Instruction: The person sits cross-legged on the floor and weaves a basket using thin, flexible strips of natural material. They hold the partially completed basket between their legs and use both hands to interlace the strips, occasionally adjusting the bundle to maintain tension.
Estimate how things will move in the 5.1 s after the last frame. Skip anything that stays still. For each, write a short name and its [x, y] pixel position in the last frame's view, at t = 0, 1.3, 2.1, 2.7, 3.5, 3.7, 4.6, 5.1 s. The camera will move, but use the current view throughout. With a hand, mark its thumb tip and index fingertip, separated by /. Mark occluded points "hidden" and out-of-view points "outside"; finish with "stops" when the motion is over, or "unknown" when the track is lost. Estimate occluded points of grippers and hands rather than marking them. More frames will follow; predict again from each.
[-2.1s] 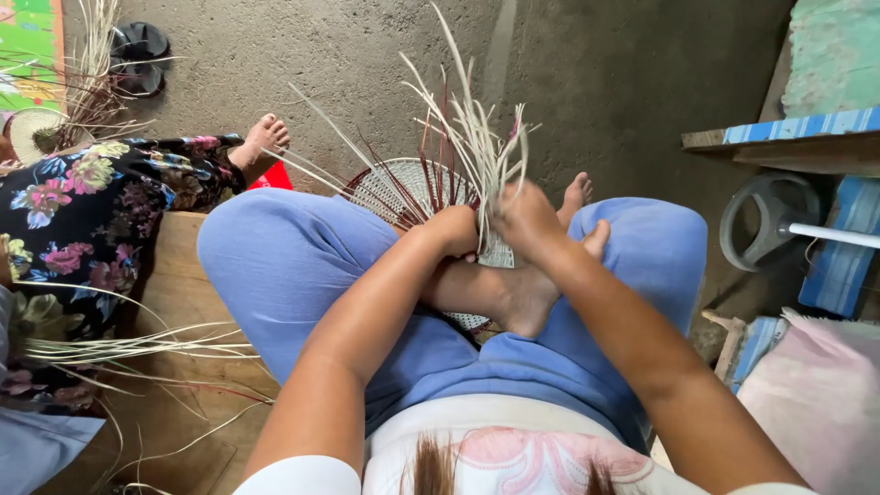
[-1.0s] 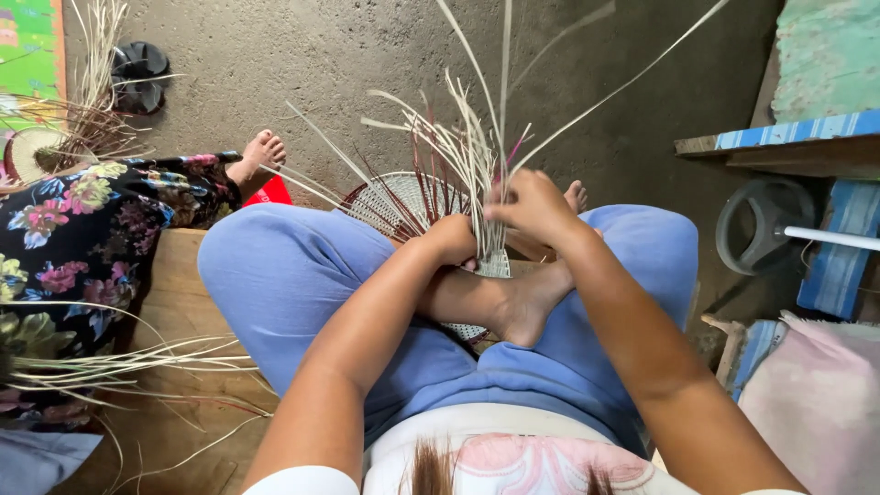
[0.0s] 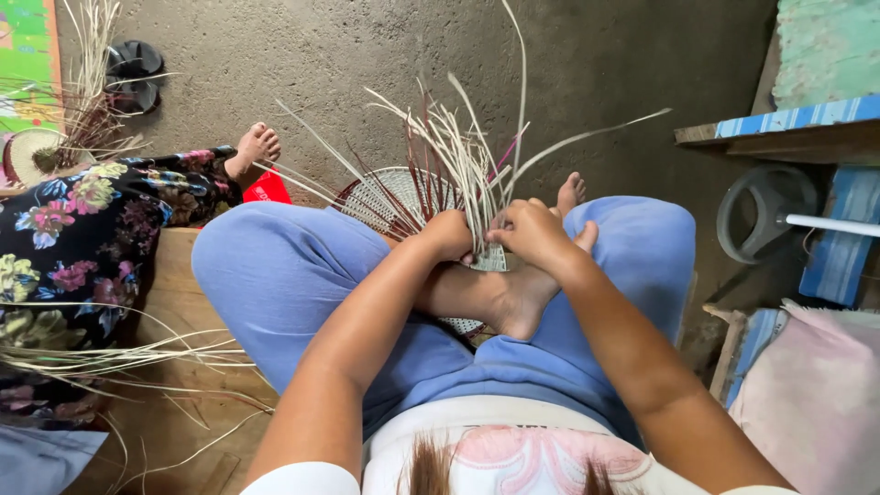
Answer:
partly woven basket with cream and maroon strips: [424, 210] [424, 209] [424, 211] [425, 211] [426, 212] [424, 211] [442, 224] [446, 227]
left hand: [480, 242]/[474, 252] [481, 238]/[475, 237] [475, 239]/[467, 245] [482, 236]/[476, 244] [486, 234]/[478, 245] [481, 239]/[474, 249] [494, 150]/[484, 159] [478, 43]/[492, 43]
right hand: [489, 237]/[499, 230] [496, 231]/[506, 228] [485, 197]/[496, 192] [493, 236]/[503, 234] [495, 235]/[501, 231] [500, 258]/[499, 255] [480, 192]/[497, 163] [519, 233]/[496, 233]

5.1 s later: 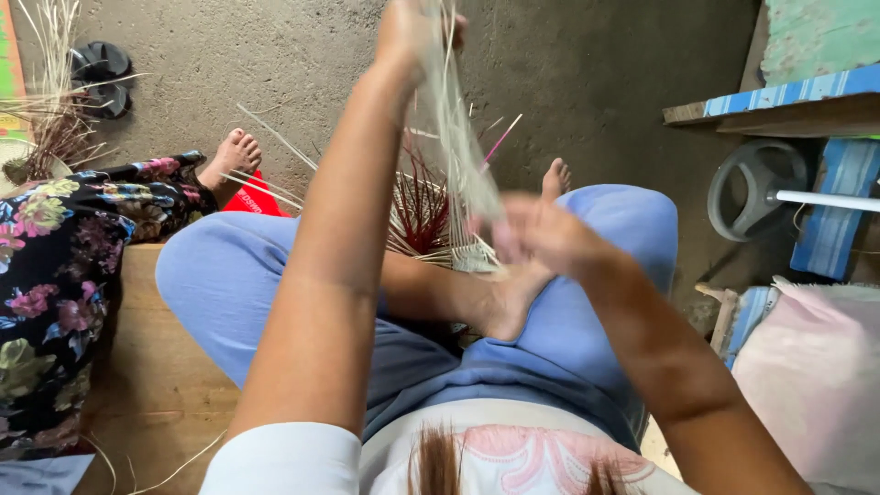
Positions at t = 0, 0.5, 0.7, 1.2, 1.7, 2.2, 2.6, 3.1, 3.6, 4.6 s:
partly woven basket with cream and maroon strips: [426, 223] [388, 218] [411, 215] [407, 217] [395, 210] [367, 214] [401, 217] [403, 213] [409, 210] [403, 215]
left hand: [451, 28]/[465, 28] [492, 183]/[401, 128] [551, 318]/[554, 313] [634, 434]/[664, 423] [462, 239]/[451, 240] [448, 175]/[437, 151] [477, 262]/[471, 261] [470, 265]/[478, 249] [468, 260]/[478, 238] [468, 252]/[469, 244]
right hand: [498, 227]/[476, 228] [717, 277]/[712, 243] [824, 250]/[820, 183] [512, 188]/[516, 182] [466, 235]/[499, 189] [444, 211]/[456, 211] [447, 120]/[446, 93] [474, 227]/[476, 223] [439, 128]/[438, 122] [461, 202]/[463, 200]

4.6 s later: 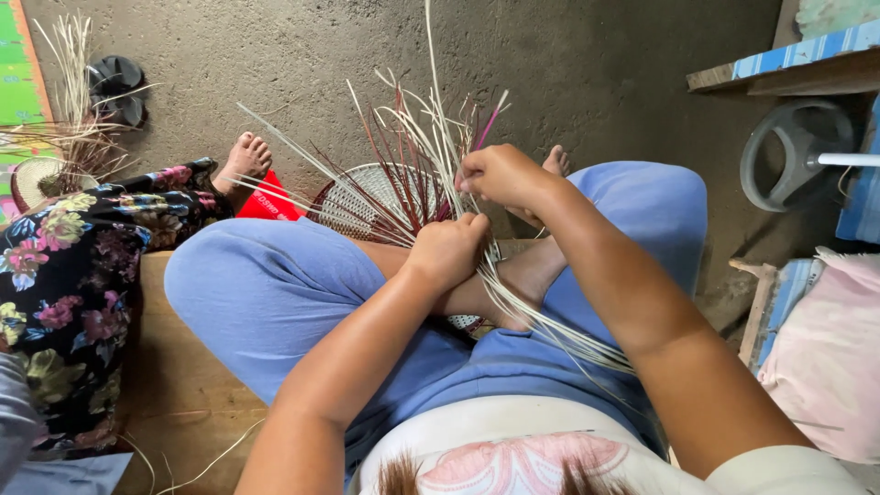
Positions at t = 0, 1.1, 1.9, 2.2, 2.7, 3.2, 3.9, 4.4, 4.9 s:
left hand: [474, 241]/[474, 232] [467, 222]/[461, 228] [480, 234]/[487, 232] [479, 238]/[489, 238] [482, 234]/[489, 240] [486, 226]/[485, 233] [466, 231]/[459, 234] [471, 231]/[462, 238] [493, 213]/[468, 234]
right hand: [463, 190]/[466, 188] [494, 223]/[493, 225] [507, 147]/[505, 152] [636, 108]/[631, 114] [503, 219]/[572, 150] [503, 251]/[508, 245] [498, 189]/[498, 201] [481, 235]/[484, 233] [604, 98]/[606, 105]

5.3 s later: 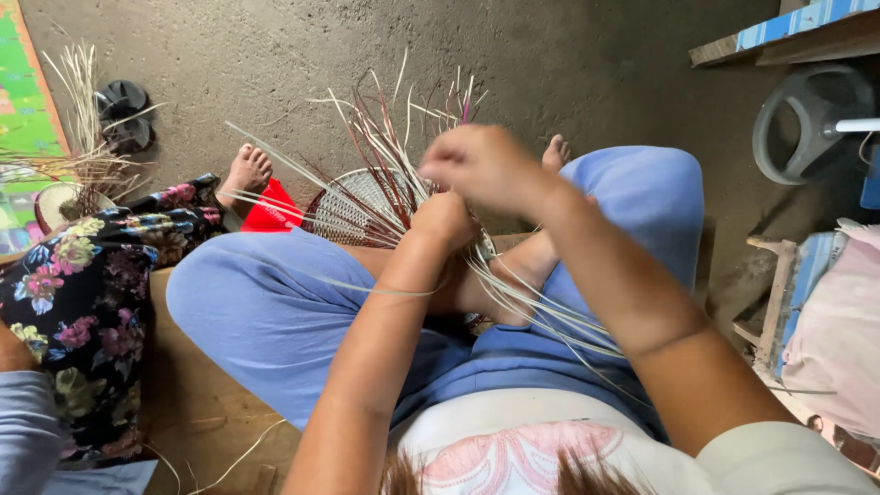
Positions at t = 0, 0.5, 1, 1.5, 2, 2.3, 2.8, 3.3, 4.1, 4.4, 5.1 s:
partly woven basket with cream and maroon strips: [390, 209] [392, 208] [388, 207] [386, 203] [390, 204] [363, 200] [394, 196] [401, 189] [390, 182] [386, 195] [379, 195]
left hand: [483, 219]/[468, 221] [466, 229]/[460, 233] [466, 214]/[466, 224] [467, 220]/[455, 223] [465, 222]/[455, 221] [431, 193]/[442, 175] [468, 204]/[467, 216] [458, 230]/[448, 225] [435, 228]/[428, 225] [366, 252]/[363, 258] [386, 284]/[391, 278]
right hand: [428, 169]/[426, 168] [469, 219]/[473, 219] [570, 77]/[573, 78] [467, 166]/[475, 170] [461, 212]/[467, 215] [490, 191]/[501, 190] [400, 271]/[404, 271] [486, 201]/[484, 197] [478, 207]/[475, 202] [458, 220]/[461, 212] [454, 212]/[466, 207]

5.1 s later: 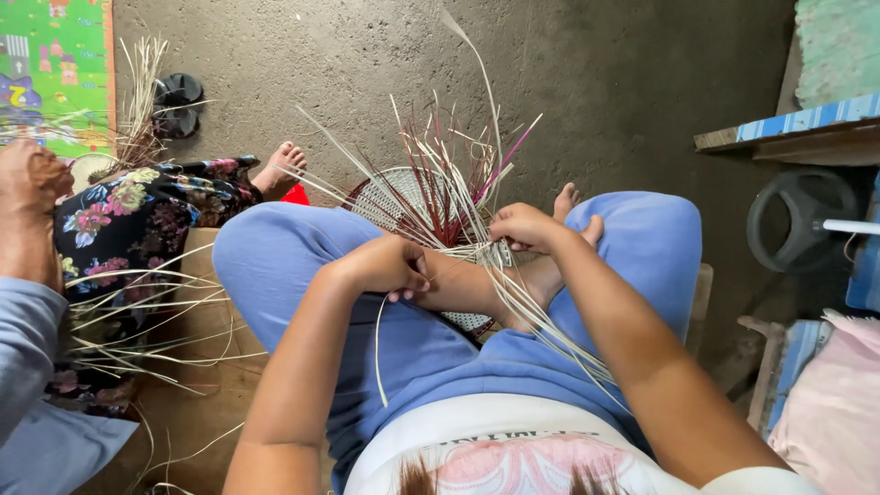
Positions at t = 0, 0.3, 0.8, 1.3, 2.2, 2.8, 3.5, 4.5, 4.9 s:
partly woven basket with cream and maroon strips: [426, 210] [429, 213] [425, 216] [422, 213] [408, 211] [416, 213] [413, 214] [402, 193] [415, 202]
left hand: [422, 287]/[427, 283] [427, 289]/[429, 285] [432, 288]/[433, 283] [392, 268]/[389, 268] [250, 229]/[253, 226] [293, 253]/[288, 244] [252, 280]/[251, 294] [472, 201]/[479, 177] [474, 244]/[473, 231]
right hand: [486, 239]/[497, 236] [496, 223]/[503, 227] [502, 152]/[490, 158] [497, 231]/[495, 222] [487, 227]/[485, 218] [499, 228]/[486, 230] [474, 243]/[474, 245] [470, 227]/[485, 232] [475, 227]/[483, 232]

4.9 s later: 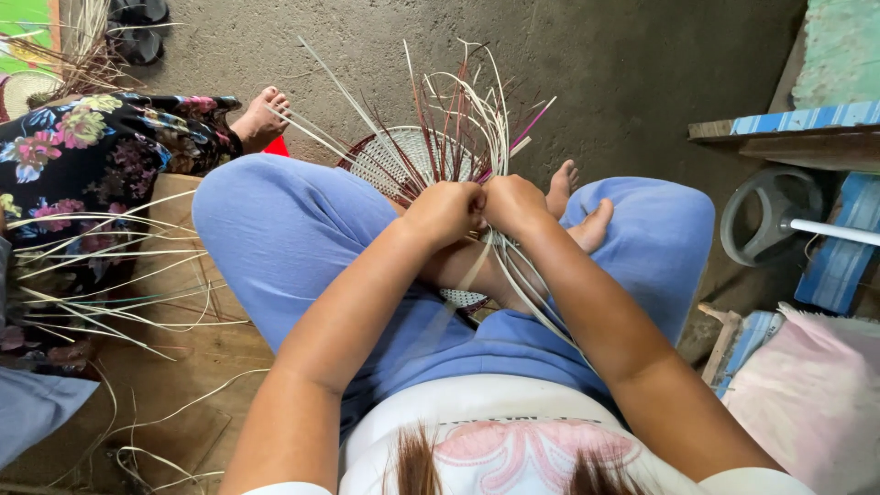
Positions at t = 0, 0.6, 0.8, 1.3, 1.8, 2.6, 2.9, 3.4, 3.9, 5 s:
partly woven basket with cream and maroon strips: [419, 170] [421, 170] [421, 170] [423, 171] [426, 170] [426, 168] [428, 169] [422, 168] [421, 172] [435, 180]
left hand: [478, 221]/[478, 207] [478, 199]/[465, 197] [477, 194]/[468, 193] [470, 206]/[466, 211] [467, 205]/[466, 210] [476, 199]/[467, 210] [483, 196]/[468, 209] [462, 207]/[455, 210] [471, 216]/[469, 214] [487, 215]/[479, 216]
right hand: [482, 203]/[488, 209] [482, 213]/[483, 218] [484, 217]/[488, 225] [474, 200]/[492, 221] [481, 204]/[494, 220] [482, 197]/[492, 214] [480, 196]/[490, 223] [477, 205]/[476, 213] [492, 212]/[496, 207] [475, 267]/[478, 268]

